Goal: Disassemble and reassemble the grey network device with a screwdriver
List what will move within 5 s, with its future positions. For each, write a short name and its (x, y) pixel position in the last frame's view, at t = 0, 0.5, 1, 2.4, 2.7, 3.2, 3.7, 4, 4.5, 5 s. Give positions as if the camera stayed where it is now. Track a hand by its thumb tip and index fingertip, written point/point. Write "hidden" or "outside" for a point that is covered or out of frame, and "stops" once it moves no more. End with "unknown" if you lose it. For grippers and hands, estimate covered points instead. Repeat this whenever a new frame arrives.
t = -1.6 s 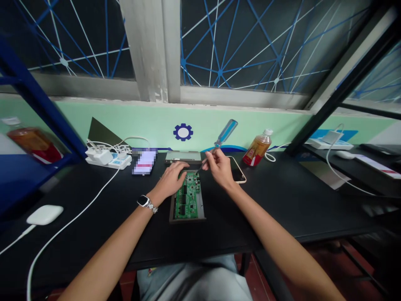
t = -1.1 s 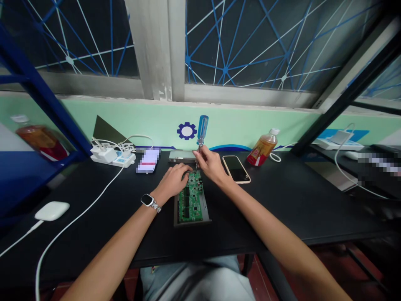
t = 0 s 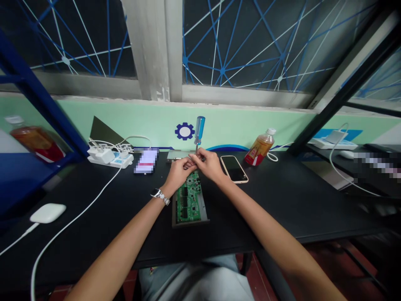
right hand: (191, 157)/(197, 161) (196, 157)/(190, 156) (194, 157)/(196, 160) (193, 157)/(197, 157) (196, 158)/(192, 154) (194, 157)/(195, 159) (196, 157)/(195, 160) (195, 155)/(194, 149) (197, 146)/(193, 146) (194, 145)/(199, 146)

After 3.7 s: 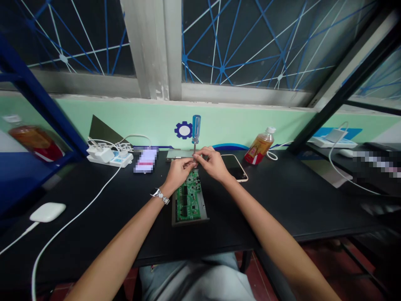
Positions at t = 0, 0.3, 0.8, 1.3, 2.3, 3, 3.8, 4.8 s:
blue-handled screwdriver: (195, 141) (195, 141) (193, 142) (195, 142) (199, 136) (213, 183) (219, 201) (219, 201)
network device base with green circuit board: (189, 198) (189, 198) (189, 198) (189, 198) (189, 198) (187, 194) (183, 190) (176, 177)
grey metal device cover: (180, 154) (180, 154) (180, 154) (180, 154) (180, 154) (180, 154) (183, 148) (187, 171)
left hand: (197, 164)/(199, 164) (197, 164)/(200, 164) (196, 164)/(200, 163) (196, 164)/(200, 162) (185, 164)/(184, 163) (178, 184)/(174, 172) (174, 180)/(170, 182) (174, 166)/(167, 156)
right hand: (196, 156)/(194, 159) (195, 155)/(194, 148) (197, 145)/(192, 145) (194, 144)/(199, 145) (200, 139)/(207, 137) (208, 177)/(211, 163) (195, 156)/(195, 151) (201, 167)/(200, 172)

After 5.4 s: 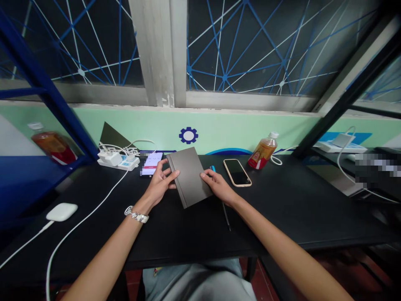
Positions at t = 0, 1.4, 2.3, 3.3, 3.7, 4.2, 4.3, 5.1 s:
blue-handled screwdriver: (222, 203) (222, 203) (222, 203) (220, 190) (221, 168) (229, 163) stops
network device base with green circuit board: (181, 182) (188, 181) (192, 173) stops
left hand: (180, 171)/(172, 160) (180, 172)/(176, 160) (165, 175)/(166, 177) (183, 174)/(183, 176) (187, 174)/(186, 176) stops
right hand: (202, 174)/(202, 179) (201, 186)/(196, 173) (209, 182)/(196, 171) (214, 190)/(224, 192) (217, 171)/(219, 175) (220, 164)/(220, 166) (220, 164)/(219, 166) (219, 165)/(216, 166)

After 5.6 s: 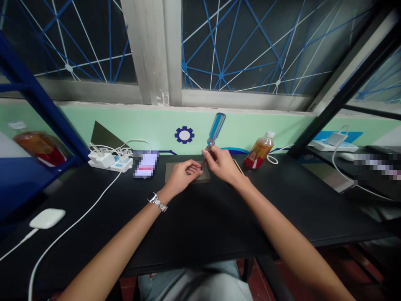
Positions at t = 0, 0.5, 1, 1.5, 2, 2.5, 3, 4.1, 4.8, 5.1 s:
blue-handled screwdriver: (211, 142) (207, 146) (203, 146) (204, 146) (203, 146) (204, 148) (201, 147) (205, 148) stops
right hand: (204, 152)/(208, 160) (201, 156)/(205, 162) (197, 159)/(203, 162) (201, 163)/(199, 160) (199, 162)/(199, 157) (198, 163)/(203, 163) (200, 163)/(198, 162) (200, 162)/(203, 164) (204, 152)/(197, 152) (205, 150)/(200, 151)

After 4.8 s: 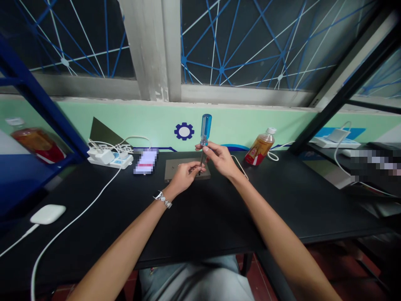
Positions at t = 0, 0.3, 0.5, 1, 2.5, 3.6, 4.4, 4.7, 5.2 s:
blue-handled screwdriver: (204, 143) (203, 143) (203, 144) (201, 142) (209, 161) (208, 163) (203, 125) (197, 129) (194, 135)
network device base with green circuit board: (187, 169) (187, 169) (187, 169) (187, 169) (183, 185) stops
grey metal device cover: (189, 176) (189, 176) (189, 176) (189, 176) (183, 192) stops
left hand: (203, 167)/(205, 167) (203, 168)/(205, 167) (202, 168)/(205, 167) (201, 170)/(203, 162) (191, 167)/(198, 165) (187, 171)/(195, 169) (185, 170)/(193, 166) (183, 169)/(189, 162) (183, 169)/(189, 162)
right hand: (204, 148)/(197, 148) (204, 146)/(199, 146) (200, 150)/(201, 145) (199, 156)/(198, 155) (204, 164)/(207, 162) (203, 164)/(206, 163) (198, 130)/(199, 131) (193, 137)/(194, 137) (191, 144)/(193, 144)

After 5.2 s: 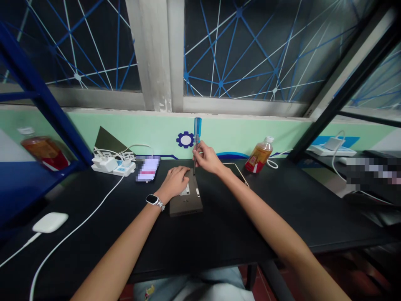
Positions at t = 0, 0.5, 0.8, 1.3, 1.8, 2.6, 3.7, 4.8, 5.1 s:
blue-handled screwdriver: (197, 144) (197, 145) (197, 144) (197, 145) (197, 145) (197, 144) (197, 145) (202, 139) (213, 143)
left hand: (185, 176)/(191, 170) (188, 175)/(193, 167) (195, 167)/(199, 166) (197, 168)/(198, 166) (199, 168)/(196, 166) (196, 168)/(198, 164) (196, 168)/(197, 166) (191, 171)/(192, 167) (189, 175)/(189, 175)
right hand: (194, 152)/(195, 152) (193, 156)/(193, 158) (193, 155)/(192, 158) (191, 157)/(196, 157) (195, 157)/(194, 158) (195, 156)/(195, 155) (193, 158)/(190, 156) (196, 146)/(197, 148) (206, 149)/(206, 150)

